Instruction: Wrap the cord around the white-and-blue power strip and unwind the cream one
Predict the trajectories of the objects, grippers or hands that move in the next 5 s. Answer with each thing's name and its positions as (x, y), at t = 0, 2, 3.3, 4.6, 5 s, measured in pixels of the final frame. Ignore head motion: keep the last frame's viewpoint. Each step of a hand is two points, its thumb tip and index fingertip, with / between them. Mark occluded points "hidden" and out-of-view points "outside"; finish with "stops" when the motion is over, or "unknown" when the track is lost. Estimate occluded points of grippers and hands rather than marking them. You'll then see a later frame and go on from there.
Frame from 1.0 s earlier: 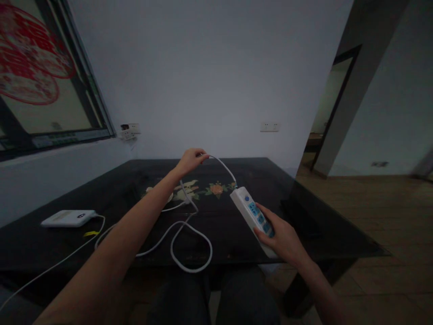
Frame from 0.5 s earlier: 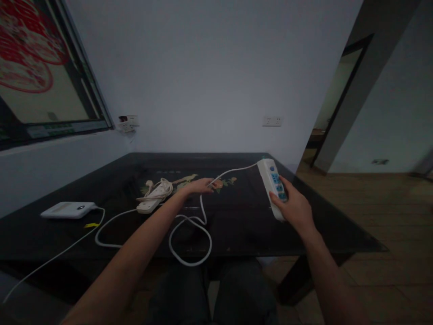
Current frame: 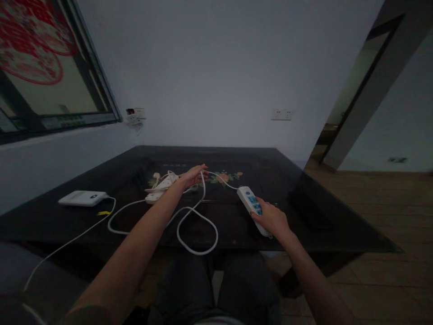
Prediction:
white-and-blue power strip with cord: (254, 209) (246, 272) (228, 250) (209, 216) (202, 217)
left hand: (206, 164)/(208, 169) (227, 270)/(243, 241) (216, 236)/(233, 227) (209, 211)/(207, 203) (202, 219)/(195, 206)
right hand: (253, 211)/(256, 198) (226, 207)/(220, 202) (279, 120)/(280, 127) (226, 240)/(215, 225) (222, 240)/(218, 226)

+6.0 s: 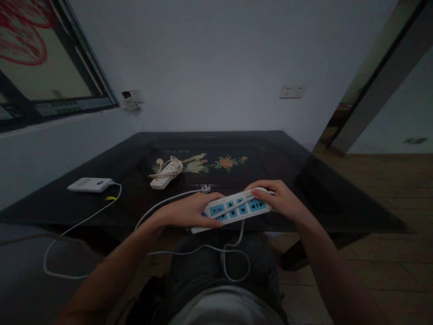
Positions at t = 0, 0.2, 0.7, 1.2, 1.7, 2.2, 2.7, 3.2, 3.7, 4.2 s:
white-and-blue power strip with cord: (233, 209) (232, 208) (228, 210) (222, 214) (221, 213) (231, 222) (237, 207) (202, 181) (186, 173) (222, 195)
left hand: (222, 227)/(230, 205) (225, 222)/(228, 208) (232, 209)/(233, 208) (228, 216)/(228, 210) (227, 216)/(225, 211) (232, 233)/(228, 225) (233, 225)/(226, 212) (203, 188)/(201, 182) (190, 173)/(189, 173) (224, 204)/(219, 192)
right hand: (250, 191)/(246, 195) (247, 186)/(245, 190) (241, 180)/(240, 182) (245, 187)/(241, 182) (247, 187)/(245, 183) (253, 177)/(254, 178) (236, 192)/(234, 193) (247, 205)/(239, 202) (262, 227)/(254, 224) (243, 200)/(244, 201)

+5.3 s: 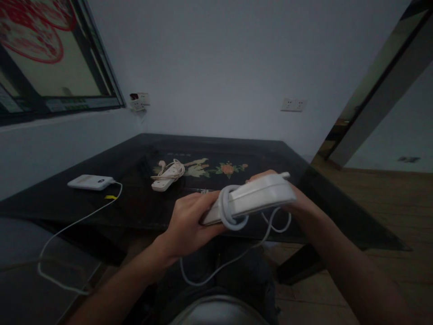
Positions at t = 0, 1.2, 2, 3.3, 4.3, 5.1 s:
white-and-blue power strip with cord: (242, 203) (222, 195) (250, 235) (193, 172) (128, 152) (155, 165)
left hand: (231, 224)/(228, 199) (221, 207)/(214, 199) (240, 263)/(233, 235) (194, 178)/(200, 176) (109, 148)/(141, 149) (146, 169)/(164, 166)
right hand: (242, 183)/(249, 195) (244, 209)/(244, 208) (238, 197)/(239, 202) (229, 234)/(228, 225) (257, 115)/(257, 121) (229, 162)/(227, 166)

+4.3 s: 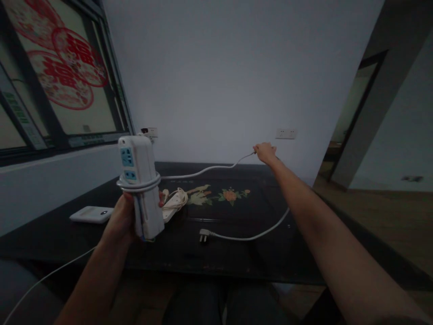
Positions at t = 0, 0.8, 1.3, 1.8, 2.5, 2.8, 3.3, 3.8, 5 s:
white-and-blue power strip with cord: (141, 187) (163, 198) (160, 193) (148, 196) (197, 232) (187, 227) (206, 232) (234, 252) (233, 244)
left hand: (133, 190)/(155, 186) (160, 206)/(174, 200) (161, 202)/(169, 194) (148, 209)/(161, 199) (200, 233)/(200, 232) (193, 227)/(189, 225) (211, 238)/(205, 228) (229, 269)/(225, 243) (234, 268)/(222, 224)
right hand: (255, 147)/(256, 151) (233, 190)/(231, 195) (197, 252)/(198, 229) (263, 256)/(255, 256) (239, 252)/(236, 253) (247, 250)/(243, 250) (222, 243)/(220, 240) (219, 223)/(223, 222) (239, 232)/(237, 232)

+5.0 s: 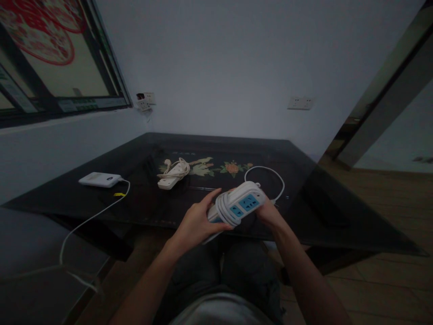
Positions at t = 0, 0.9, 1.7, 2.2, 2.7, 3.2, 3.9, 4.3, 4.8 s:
white-and-blue power strip with cord: (232, 209) (236, 196) (250, 223) (246, 231) (244, 235) (228, 193) (191, 181) (195, 184) (234, 222)
left hand: (231, 227)/(222, 190) (226, 220)/(224, 210) (224, 249)/(231, 235) (228, 250)/(231, 236) (222, 254)/(224, 243) (203, 223)/(208, 205) (185, 197)/(182, 191) (190, 200)/(185, 191) (215, 240)/(221, 222)
right hand: (239, 198)/(237, 198) (251, 185)/(248, 192) (248, 184)/(246, 190) (263, 163)/(256, 168) (249, 165)/(243, 172) (233, 193)/(237, 202) (249, 202)/(248, 199) (239, 194)/(241, 194) (229, 166)/(231, 168)

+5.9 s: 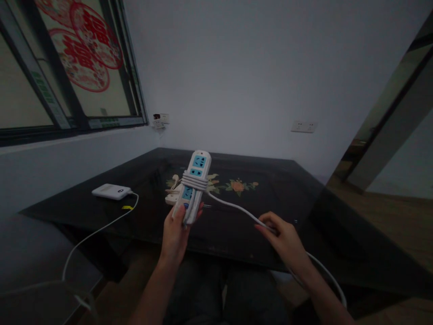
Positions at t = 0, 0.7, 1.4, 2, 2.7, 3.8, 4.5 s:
white-and-blue power strip with cord: (194, 186) (216, 201) (248, 257) (260, 250) (198, 198) (248, 259) (264, 279)
left hand: (185, 203)/(190, 198) (208, 217)/(206, 209) (222, 273)/(232, 252) (212, 274)/(219, 240) (189, 212)/(188, 205) (230, 272)/(236, 255) (230, 298)/(240, 267)
right hand: (255, 225)/(256, 228) (250, 215)/(252, 215) (241, 213)/(258, 204) (249, 249)/(244, 257) (304, 279)/(299, 277) (261, 189)/(265, 194) (249, 191)/(252, 194)

